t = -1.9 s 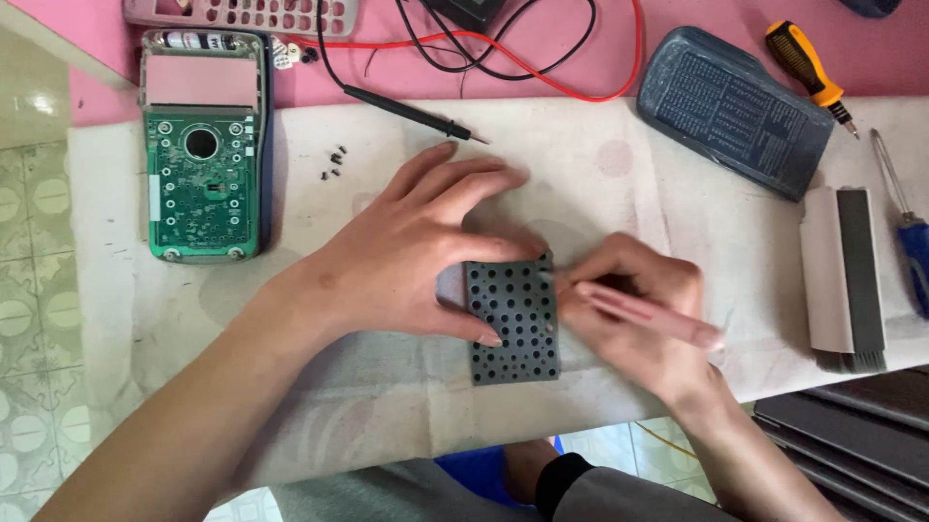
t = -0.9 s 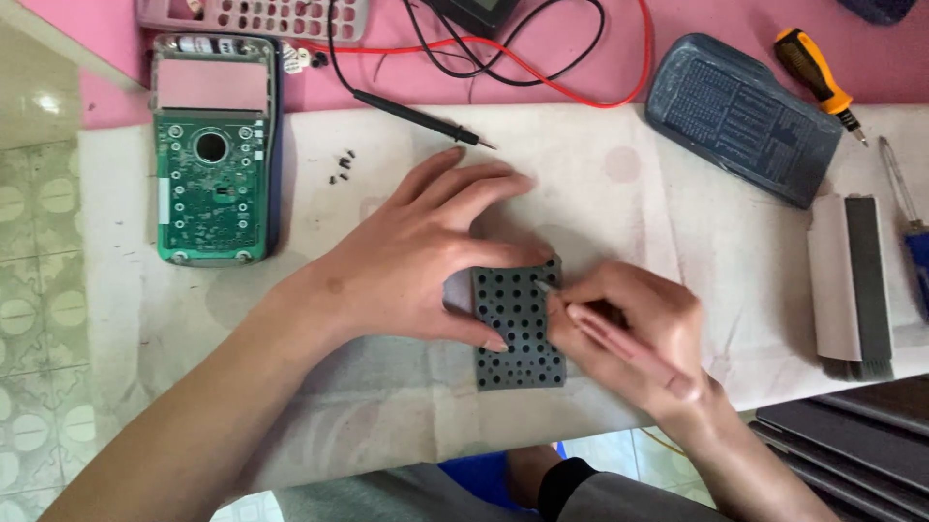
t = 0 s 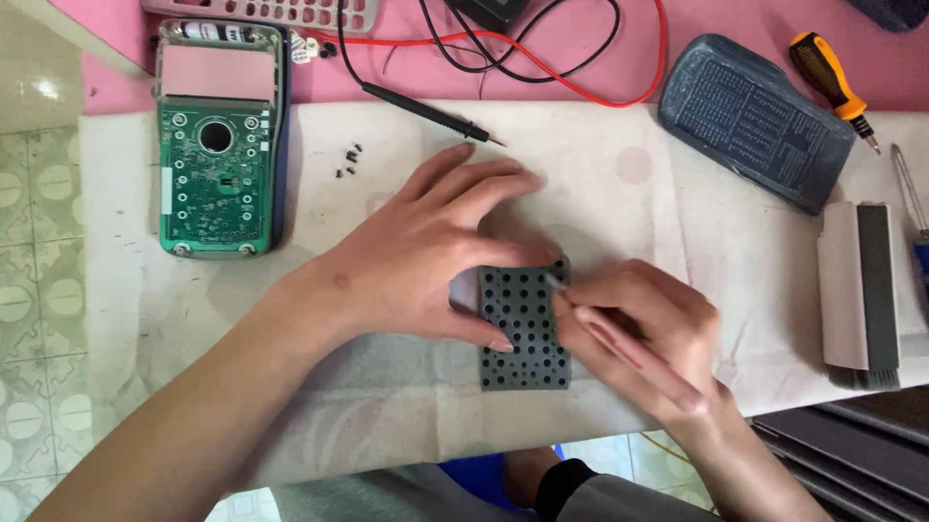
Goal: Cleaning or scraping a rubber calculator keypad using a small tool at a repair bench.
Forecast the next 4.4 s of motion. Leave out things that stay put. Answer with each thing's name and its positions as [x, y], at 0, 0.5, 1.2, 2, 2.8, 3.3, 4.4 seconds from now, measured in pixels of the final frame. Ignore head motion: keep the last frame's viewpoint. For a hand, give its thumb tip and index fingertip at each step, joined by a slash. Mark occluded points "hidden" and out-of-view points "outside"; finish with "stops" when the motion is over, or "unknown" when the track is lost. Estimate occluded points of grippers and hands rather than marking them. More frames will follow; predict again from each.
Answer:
pink pen-shaped scraping tool: [631, 351] [655, 351] [639, 358] [719, 313] [638, 315] [627, 329] [639, 332]
left hand: [503, 354]/[549, 268] [500, 355]/[552, 269] [501, 352]/[550, 266] [469, 204]/[385, 232] [469, 363]/[509, 351] stops
right hand: [552, 305]/[565, 302] [577, 297]/[587, 307] [563, 310]/[574, 303] [646, 261]/[673, 249] [565, 295]/[576, 280] [550, 315]/[559, 297] [565, 312]/[573, 290]

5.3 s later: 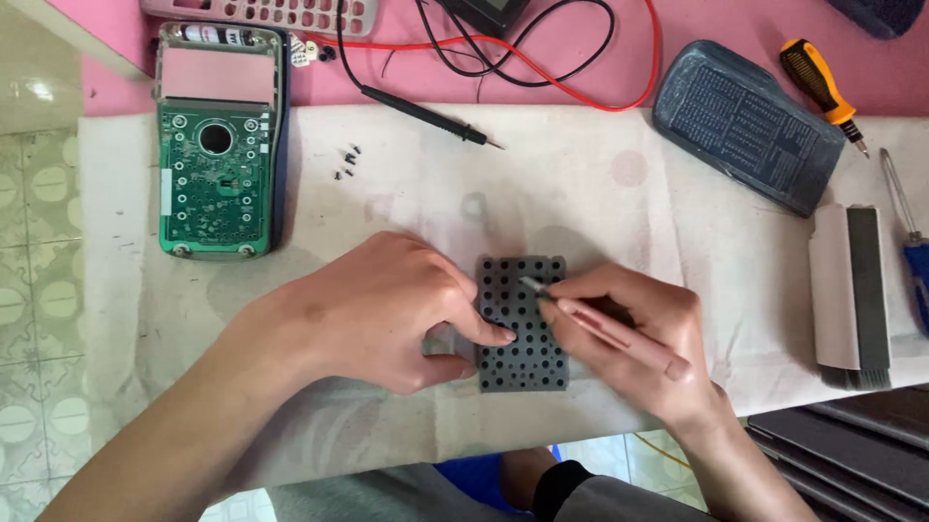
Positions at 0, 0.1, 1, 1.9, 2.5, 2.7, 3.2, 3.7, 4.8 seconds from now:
pink pen-shaped scraping tool: [611, 332] [618, 327] [639, 332] [620, 315] [653, 347] [669, 338] [600, 322] [603, 320] [581, 330]
left hand: [466, 370]/[506, 355] [464, 372]/[502, 356] [461, 369]/[504, 355] [462, 366]/[504, 355] [460, 368]/[505, 355] [456, 364]/[506, 357] [462, 369]/[503, 354] [458, 366]/[505, 355] [494, 345]/[424, 291]
right hand: [549, 314]/[551, 298] [552, 305]/[563, 282] [561, 311]/[572, 290] [557, 289]/[570, 263] [593, 310]/[586, 306] [598, 286]/[613, 285] [537, 312]/[544, 305] [543, 306]/[547, 287] [533, 324]/[532, 305]

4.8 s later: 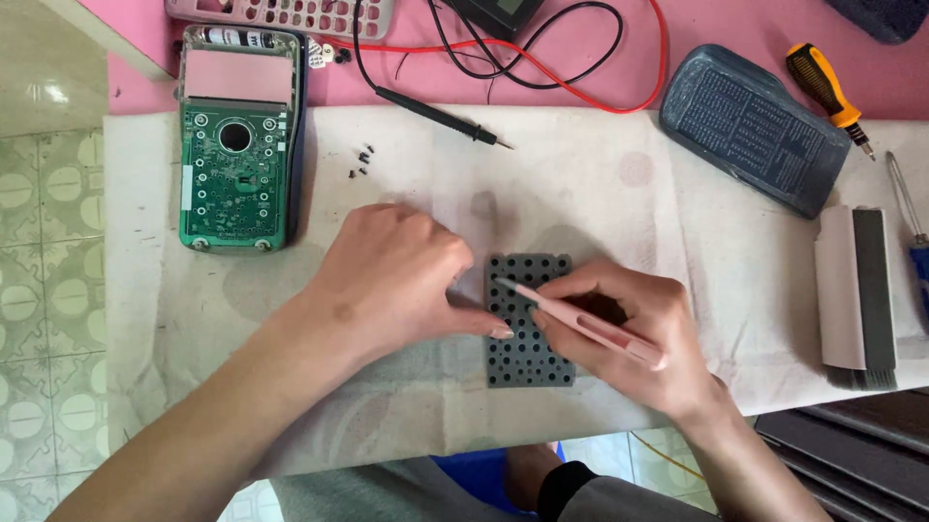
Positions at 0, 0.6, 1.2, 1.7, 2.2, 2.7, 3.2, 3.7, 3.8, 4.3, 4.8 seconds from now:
pink pen-shaped scraping tool: [589, 326] [607, 311] [618, 317] [664, 299] [633, 309] [615, 313] [602, 323] [644, 304] [685, 300] [695, 324] [695, 329]
left hand: [503, 341]/[434, 287] [504, 342]/[437, 288] [504, 343]/[435, 291] [504, 349]/[427, 298] [474, 267]/[485, 247] [476, 264]/[489, 259] [478, 266]/[487, 260] [475, 267]/[489, 260] [476, 262]/[492, 261] [492, 320]/[489, 257] [494, 320]/[489, 255]
right hand: [542, 320]/[541, 301] [546, 309]/[553, 292] [561, 306]/[565, 294] [603, 274]/[607, 251] [560, 276]/[574, 278] [539, 289]/[552, 284] [526, 301]/[540, 293] [568, 271]/[578, 267] [607, 255]/[622, 258] [614, 291]/[626, 290] [613, 281]/[633, 289]

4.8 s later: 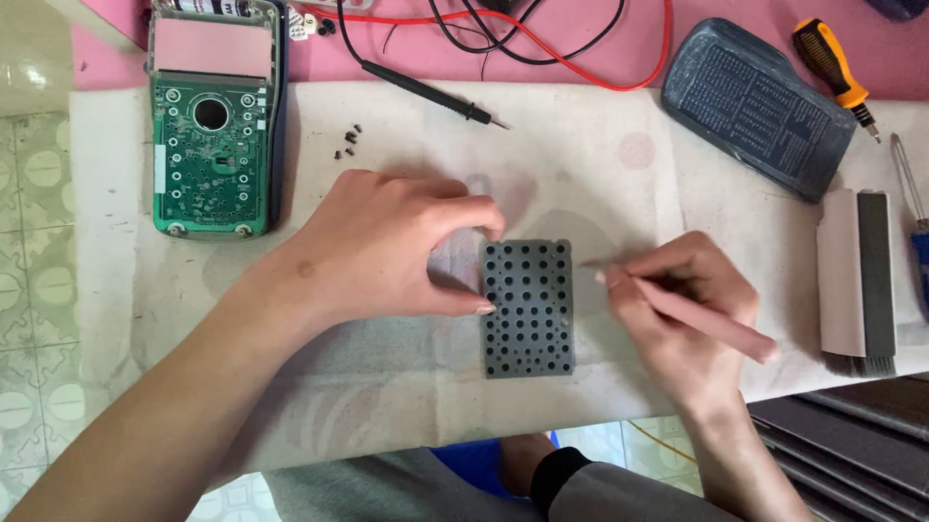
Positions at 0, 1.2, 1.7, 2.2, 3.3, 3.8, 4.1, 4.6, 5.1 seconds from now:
pink pen-shaped scraping tool: [694, 316] [654, 322] [643, 331] [643, 332] [640, 339] [620, 333] [624, 330] stops
left hand: [488, 308]/[482, 241] [487, 309]/[484, 243] [486, 309]/[486, 241] [484, 314]/[512, 242] [485, 313]/[511, 246] stops
right hand: [610, 267]/[631, 275] [579, 286]/[601, 282] [571, 299]/[584, 288] [569, 296]/[588, 295] [561, 302]/[579, 300] [544, 301]/[564, 300] [547, 302]/[566, 294] [553, 293]/[574, 292] [551, 302]/[574, 296]

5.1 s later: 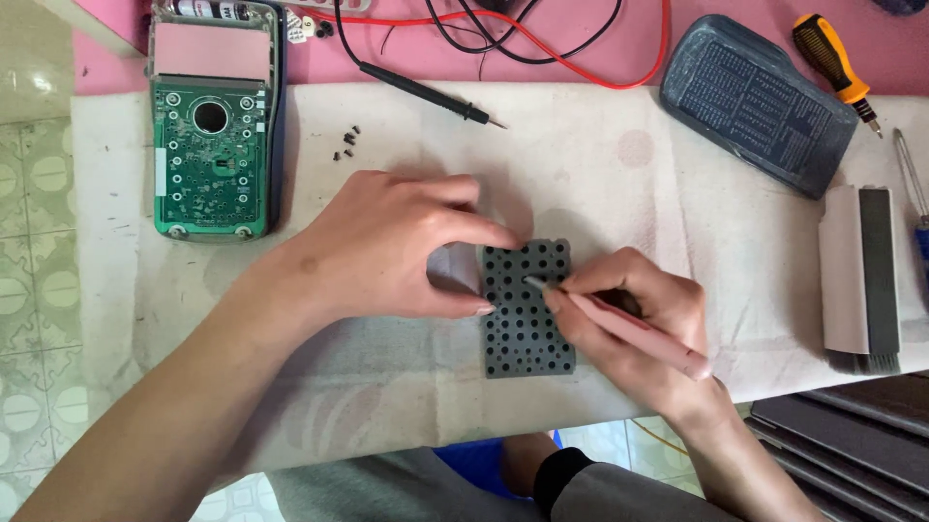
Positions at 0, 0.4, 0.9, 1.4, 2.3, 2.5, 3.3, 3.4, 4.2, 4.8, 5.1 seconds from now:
pink pen-shaped scraping tool: [629, 329] [635, 328] [641, 330] [627, 330] [662, 332] [627, 309] [613, 321] [611, 328] [615, 330] [612, 328] [618, 333]
right hand: [551, 301]/[574, 294] [559, 291]/[579, 289] [564, 298]/[587, 287] [554, 297]/[571, 295] [584, 288]/[609, 284] [558, 291]/[580, 272] [545, 304]/[554, 289] [543, 309]/[548, 299] [545, 305]/[549, 298] [544, 305]/[549, 295] [549, 308]/[551, 302]

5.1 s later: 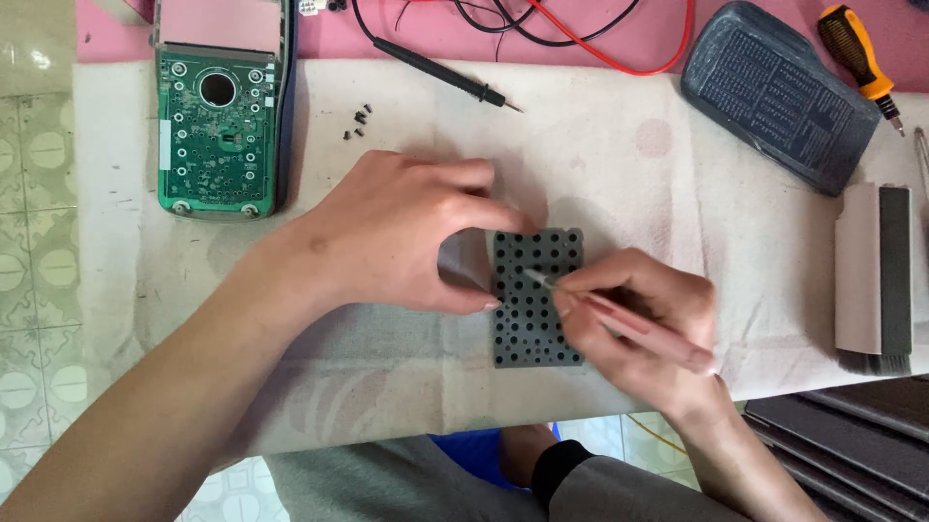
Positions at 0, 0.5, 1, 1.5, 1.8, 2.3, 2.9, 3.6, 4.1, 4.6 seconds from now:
pink pen-shaped scraping tool: [631, 325] [630, 319] [629, 318] [610, 307] [619, 305] [607, 308] [608, 308] [604, 308] [606, 310] [612, 313]
right hand: [561, 298]/[563, 292] [562, 297]/[565, 285] [562, 295]/[564, 278] [544, 293]/[555, 274] [553, 278]/[568, 273] [540, 286]/[554, 277] [542, 282]/[555, 279] [537, 285]/[552, 277] [541, 286]/[554, 283] [546, 283]/[561, 280]

